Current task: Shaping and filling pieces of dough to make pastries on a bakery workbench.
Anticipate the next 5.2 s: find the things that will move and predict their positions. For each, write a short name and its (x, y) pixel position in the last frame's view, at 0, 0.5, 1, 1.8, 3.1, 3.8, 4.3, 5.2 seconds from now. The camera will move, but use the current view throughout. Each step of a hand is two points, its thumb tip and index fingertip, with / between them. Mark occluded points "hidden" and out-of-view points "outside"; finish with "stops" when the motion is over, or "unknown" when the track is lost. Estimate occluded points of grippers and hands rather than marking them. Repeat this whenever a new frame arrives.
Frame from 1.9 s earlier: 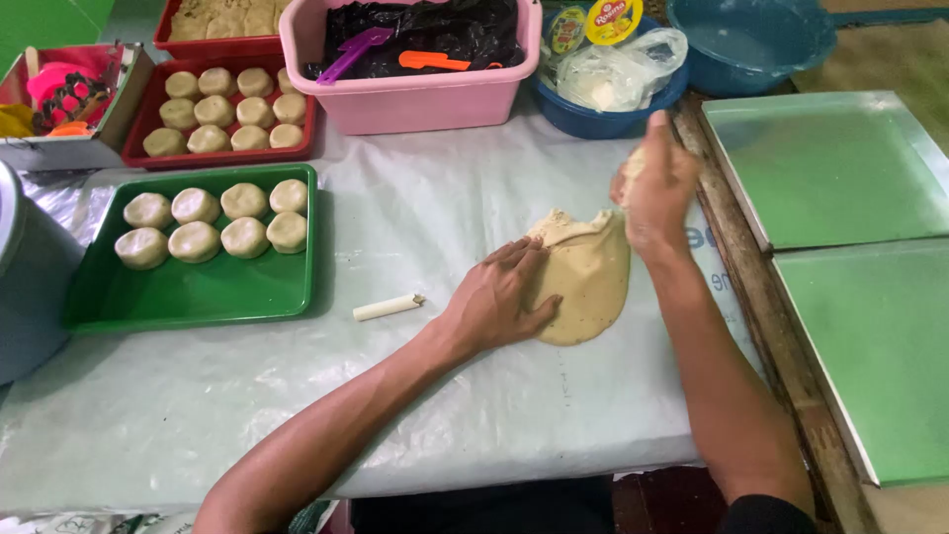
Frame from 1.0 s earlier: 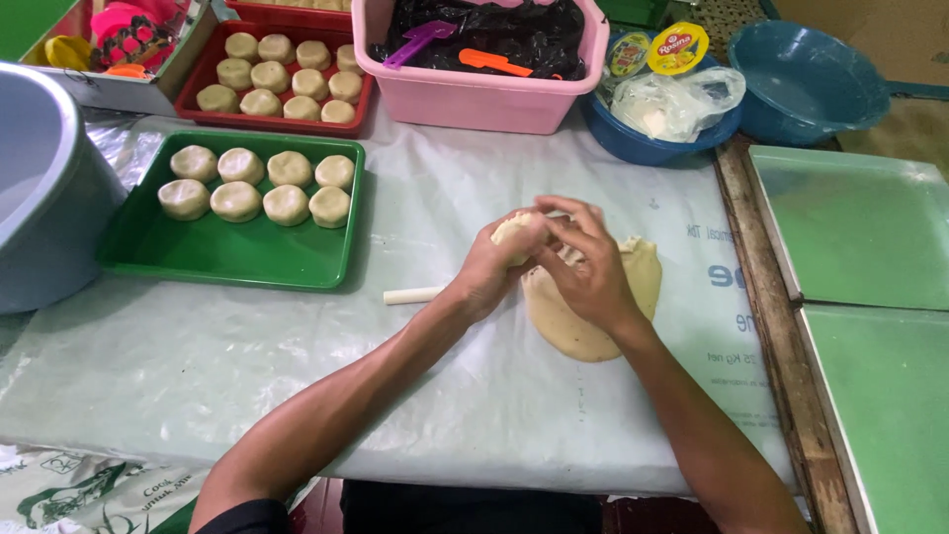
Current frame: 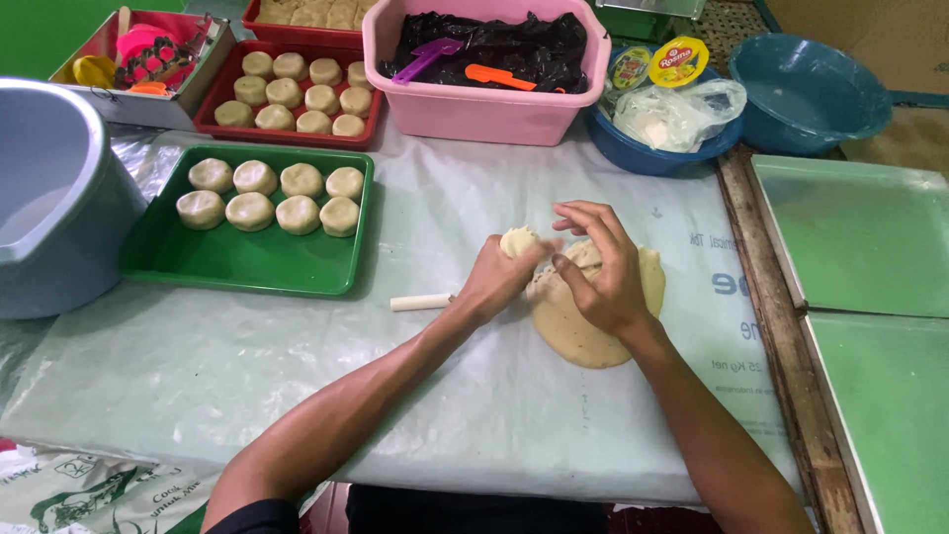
small round piece of dough: (517, 243) (512, 245) (519, 250) (542, 251) (516, 266) (498, 239) (511, 236) (511, 241)
left hand: (558, 246)/(534, 272) (538, 252)/(548, 232) (556, 235)/(538, 272) (508, 208)/(558, 235) (515, 221)/(551, 216) (542, 220)/(524, 254) (543, 248)/(528, 234) (546, 242)/(522, 267)
right hand: (549, 254)/(552, 209) (564, 238)/(561, 207) (569, 234)/(559, 213) (523, 277)/(539, 214) (525, 281)/(507, 257) (538, 263)/(546, 204) (549, 248)/(543, 223) (560, 243)/(549, 241)

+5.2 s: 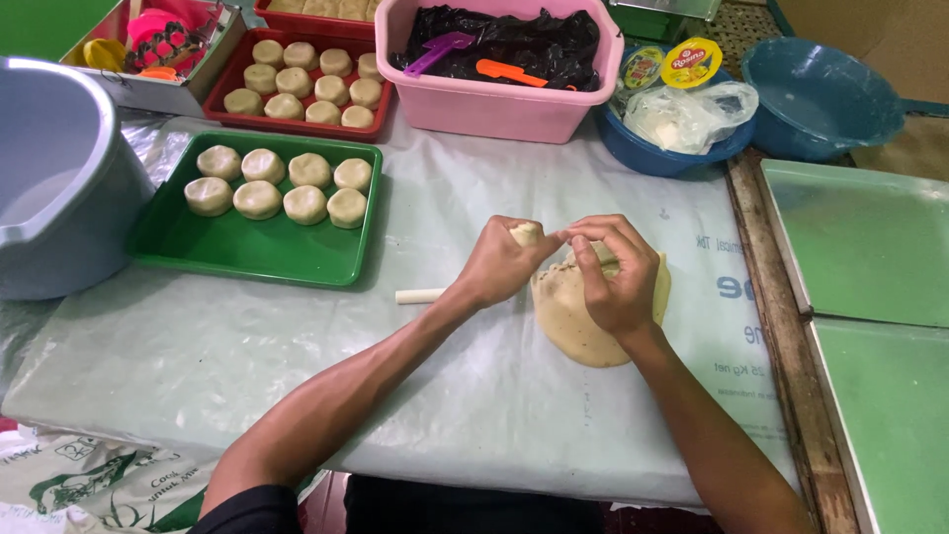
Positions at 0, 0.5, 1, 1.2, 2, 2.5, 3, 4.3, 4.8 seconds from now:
small round piece of dough: (525, 234) (538, 249) (545, 258) (550, 260) (538, 237) (537, 220) (561, 226) (462, 240) (539, 249)
tiny dough scrap: hidden hidden (559, 240) (584, 226) (594, 259) hidden hidden hidden hidden
left hand: (560, 236)/(535, 261) (545, 264)/(538, 269) (552, 266)/(537, 267) (567, 260)/(543, 271) (541, 238)/(540, 268) (496, 155)/(548, 191) (464, 168)/(518, 180) (446, 171)/(469, 227) (438, 175)/(531, 193)
right hand: (575, 237)/(565, 235) (536, 259)/(538, 239) (550, 245)/(549, 236) (578, 229)/(578, 219) (599, 264)/(601, 266) (535, 238)/(549, 174) (532, 175)/(528, 235) (479, 238)/(483, 195) (504, 213)/(511, 246)

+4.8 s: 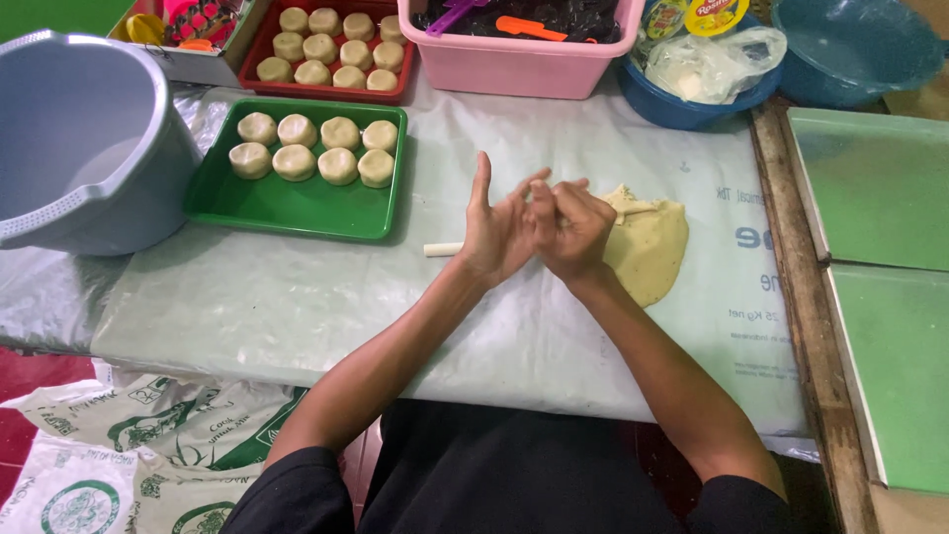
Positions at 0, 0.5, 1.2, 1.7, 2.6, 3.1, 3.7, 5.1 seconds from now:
small round piece of dough: (565, 221) (543, 233) (577, 226) (564, 227) (556, 226) (582, 234) hidden (547, 195)
left hand: (468, 152)/(557, 167) (506, 195)/(538, 145) (563, 268)/(563, 158) (584, 289)/(547, 149) (561, 251)/(547, 138) (611, 290)/(590, 157) (556, 192)/(534, 128) (581, 189)/(571, 211)
right hand: (532, 187)/(537, 219) (549, 186)/(547, 134) (620, 156)/(581, 112) (632, 160)/(574, 111) (587, 177)/(544, 164) (637, 161)/(588, 124) (563, 187)/(518, 165) (587, 174)/(576, 122)

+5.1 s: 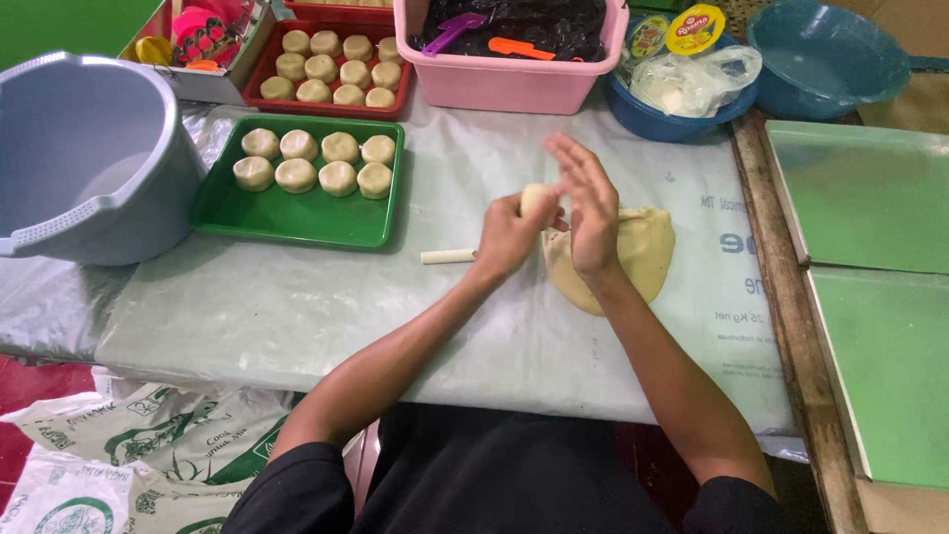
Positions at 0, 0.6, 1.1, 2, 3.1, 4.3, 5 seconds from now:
small round piece of dough: (534, 202) (523, 193) (526, 195) (523, 199) (533, 202) (518, 202) (512, 200)
left hand: (566, 194)/(558, 216) (538, 185)/(518, 163) (546, 197)/(519, 158) (545, 202)/(522, 160) (543, 209)/(522, 166) (536, 192)/(519, 161) (562, 213)/(539, 209)
right hand: (570, 180)/(558, 130) (505, 216)/(520, 170) (519, 206)/(523, 172) (509, 222)/(514, 180) (509, 226)/(521, 182) (502, 228)/(502, 178) (510, 217)/(508, 182)

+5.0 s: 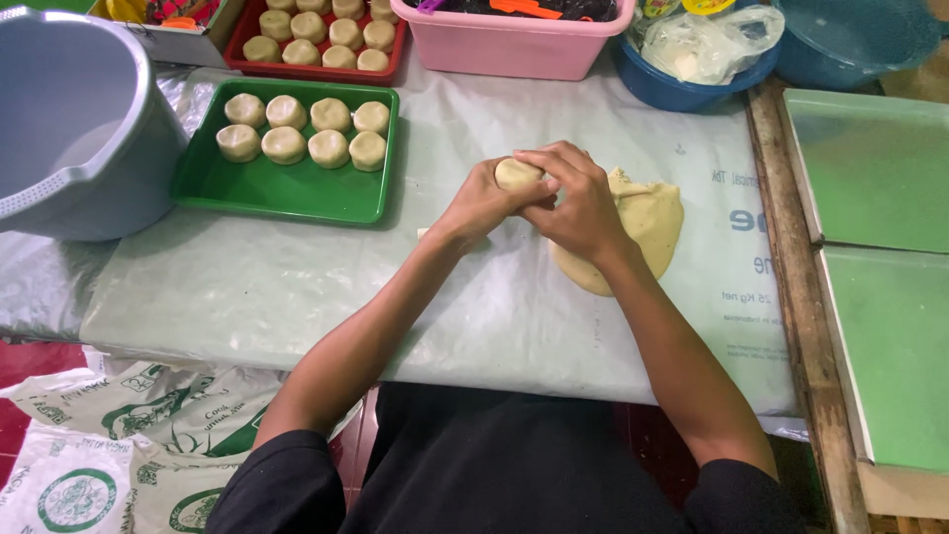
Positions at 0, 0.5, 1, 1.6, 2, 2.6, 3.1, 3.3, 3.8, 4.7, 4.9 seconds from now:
left hand: (571, 190)/(546, 185) (557, 199)/(537, 188) (556, 197)/(540, 188) (553, 202)/(541, 192) (554, 201)/(540, 191) (556, 201)/(540, 191) (557, 201)/(540, 190) (556, 201)/(540, 189) (535, 166)/(528, 146) (537, 157)/(511, 139) (540, 164)/(511, 134)
right hand: (514, 194)/(514, 156) (517, 199)/(511, 155) (524, 200)/(505, 160) (515, 207)/(491, 170) (513, 206)/(498, 160) (507, 203)/(498, 160) (503, 199)/(491, 168) (508, 199)/(496, 164) (506, 216)/(521, 135) (514, 194)/(522, 146) (512, 206)/(517, 132)

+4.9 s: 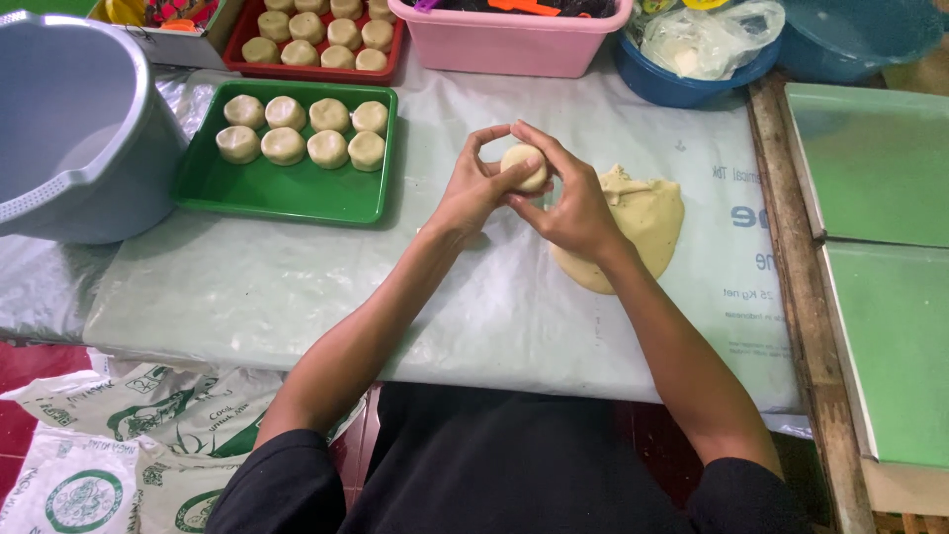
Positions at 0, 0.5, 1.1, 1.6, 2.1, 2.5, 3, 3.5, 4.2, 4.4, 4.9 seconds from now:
small round piece of dough: (523, 168) (528, 180) (535, 179) (537, 188) (542, 181) (532, 168) (520, 173) (525, 187) (526, 193) (528, 191) (563, 108)
left hand: (538, 158)/(509, 129) (542, 166)/(515, 132) (550, 187)/(525, 134) (544, 183)/(516, 133) (549, 183)/(514, 133) (544, 171)/(509, 131) (550, 169)/(523, 140) (548, 176)/(525, 144) (543, 199)/(509, 146) (546, 201)/(511, 145) (532, 177)/(494, 149)
right hand: (511, 201)/(514, 126) (503, 209)/(503, 152) (510, 211)/(512, 162) (501, 215)/(504, 176) (509, 195)/(512, 163) (512, 203)/(513, 144) (509, 211)/(505, 143) (505, 219)/(502, 161) (527, 215)/(508, 178) (530, 217)/(512, 178) (550, 130)/(560, 80)

